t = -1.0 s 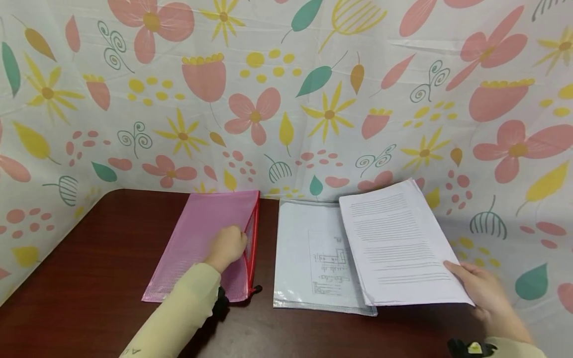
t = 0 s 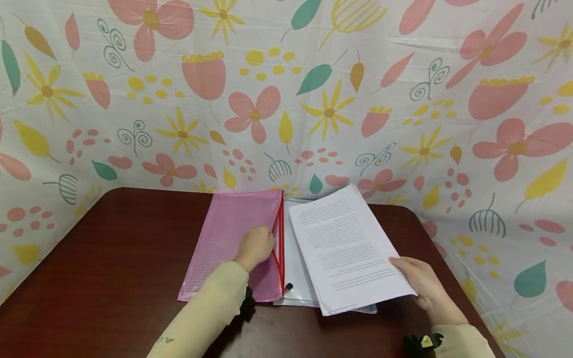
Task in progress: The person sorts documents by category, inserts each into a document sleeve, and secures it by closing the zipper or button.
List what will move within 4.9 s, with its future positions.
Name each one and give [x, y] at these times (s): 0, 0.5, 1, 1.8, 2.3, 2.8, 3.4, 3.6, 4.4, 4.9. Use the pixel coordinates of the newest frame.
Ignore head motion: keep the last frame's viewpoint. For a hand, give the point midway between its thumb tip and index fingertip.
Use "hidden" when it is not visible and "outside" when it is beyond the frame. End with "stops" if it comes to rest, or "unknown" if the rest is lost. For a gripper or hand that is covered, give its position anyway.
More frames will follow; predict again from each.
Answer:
stack of printed white papers: [346, 250] [332, 254] [321, 241] [317, 239] [314, 243] [315, 243] [315, 246] [315, 245] [309, 235] [312, 242]
left hand: [280, 239] [284, 237] [286, 241] [284, 242] [285, 241] [299, 269] [290, 248] [291, 252] [288, 259] [283, 275]
right hand: [398, 259] [384, 257] [370, 245] [365, 245] [360, 250] [361, 248] [359, 255] [362, 255] [359, 259] [356, 258]

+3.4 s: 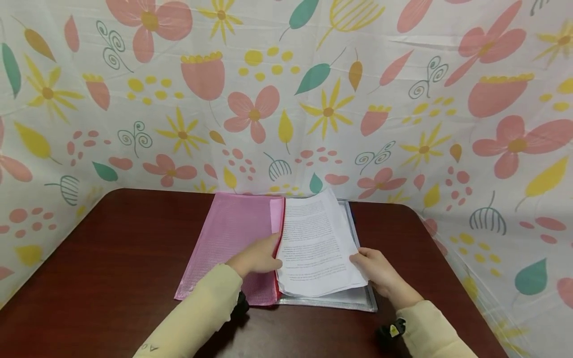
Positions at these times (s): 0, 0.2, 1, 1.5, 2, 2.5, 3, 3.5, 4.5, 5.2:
stack of printed white papers: [315, 246] [315, 244] [310, 235] [312, 242] [312, 242] [309, 243] [309, 245] [309, 245] [304, 238] [298, 240]
left hand: [290, 247] [291, 252] [288, 258] [284, 274] [287, 268] [290, 256] [282, 258] [281, 254] [283, 250] [284, 245]
right hand: [359, 254] [362, 254] [359, 258] [357, 257] [358, 257] [353, 259] [354, 253] [353, 251] [350, 248] [344, 248]

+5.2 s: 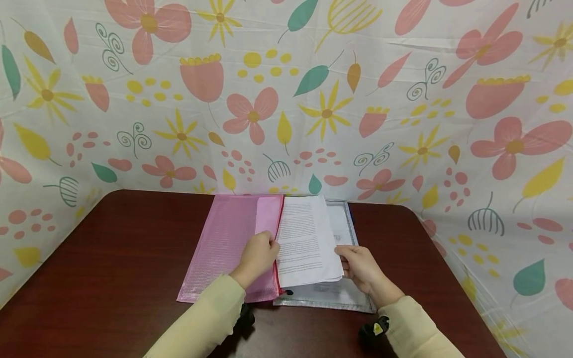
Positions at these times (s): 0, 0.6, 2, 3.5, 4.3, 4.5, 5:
pink mesh zipper document sleeve: [236, 246] [239, 245] [247, 243] [253, 243] [257, 240] stops
stack of printed white papers: [297, 241] [296, 236] [286, 236] [278, 237] [269, 237] [266, 237] [262, 238]
right hand: [343, 249] [342, 248] [332, 250] [323, 233] [311, 233] [308, 234] [303, 235]

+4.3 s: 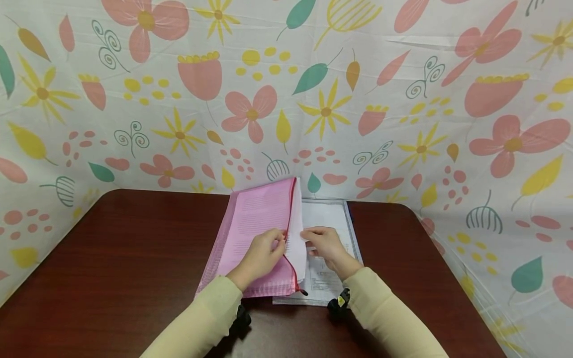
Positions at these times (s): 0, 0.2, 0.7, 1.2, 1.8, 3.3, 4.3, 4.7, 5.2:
stack of printed white papers: [268, 236] [265, 236] [261, 238] [257, 238] [251, 244] stops
left hand: [292, 245] [292, 245] [292, 244] [291, 241] [300, 260] [298, 276] [295, 273] [292, 271] [288, 267]
right hand: [310, 232] [307, 233] [302, 234] [307, 235] [311, 289] [309, 292] [308, 280] [307, 274] [307, 267]

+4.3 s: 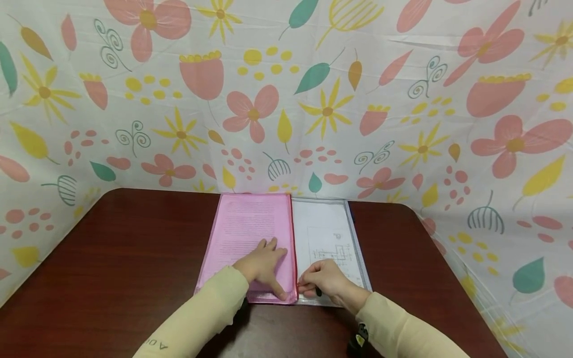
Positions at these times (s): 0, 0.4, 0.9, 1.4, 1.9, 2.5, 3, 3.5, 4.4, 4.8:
right hand: [309, 280] [308, 273] [308, 267] [308, 264] [308, 257] [307, 249] [306, 242] [305, 234] [304, 223] [303, 218]

